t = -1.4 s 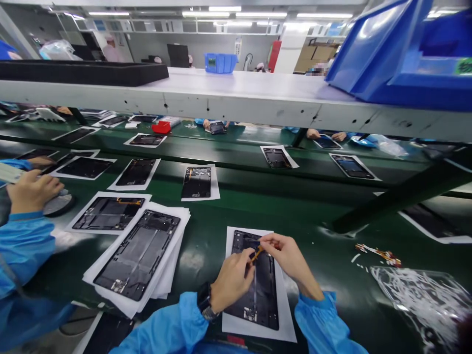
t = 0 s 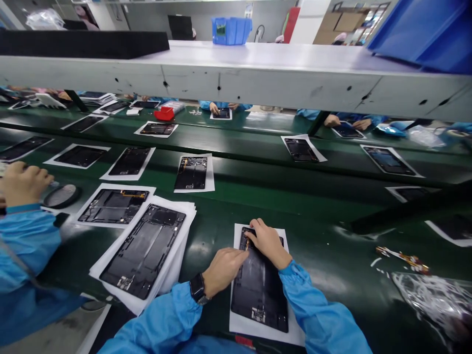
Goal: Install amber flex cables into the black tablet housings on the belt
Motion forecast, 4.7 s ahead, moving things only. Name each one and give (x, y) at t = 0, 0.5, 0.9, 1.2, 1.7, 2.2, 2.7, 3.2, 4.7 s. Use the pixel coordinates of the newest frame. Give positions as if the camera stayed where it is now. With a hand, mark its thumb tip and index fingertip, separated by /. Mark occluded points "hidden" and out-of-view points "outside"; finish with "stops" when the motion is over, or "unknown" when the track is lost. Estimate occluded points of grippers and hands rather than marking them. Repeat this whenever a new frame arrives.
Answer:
small black plastic card: hidden (254, 232) (255, 232) (255, 232) (255, 232) (264, 241) (256, 272) (247, 271) hidden
left hand: (244, 260)/(249, 258) (247, 263)/(251, 261) (245, 264)/(250, 262) (246, 264)/(250, 262) (246, 266)/(250, 263) (245, 264)/(251, 260) (245, 274)/(247, 269) (240, 276)/(245, 245) (241, 277)/(244, 247)
right hand: (248, 232)/(251, 228) (249, 233)/(253, 228) (248, 233)/(254, 228) (248, 234)/(254, 228) (248, 233)/(254, 228) (273, 238)/(265, 238) (271, 278)/(273, 273) (255, 268)/(253, 268) (244, 264)/(241, 264)

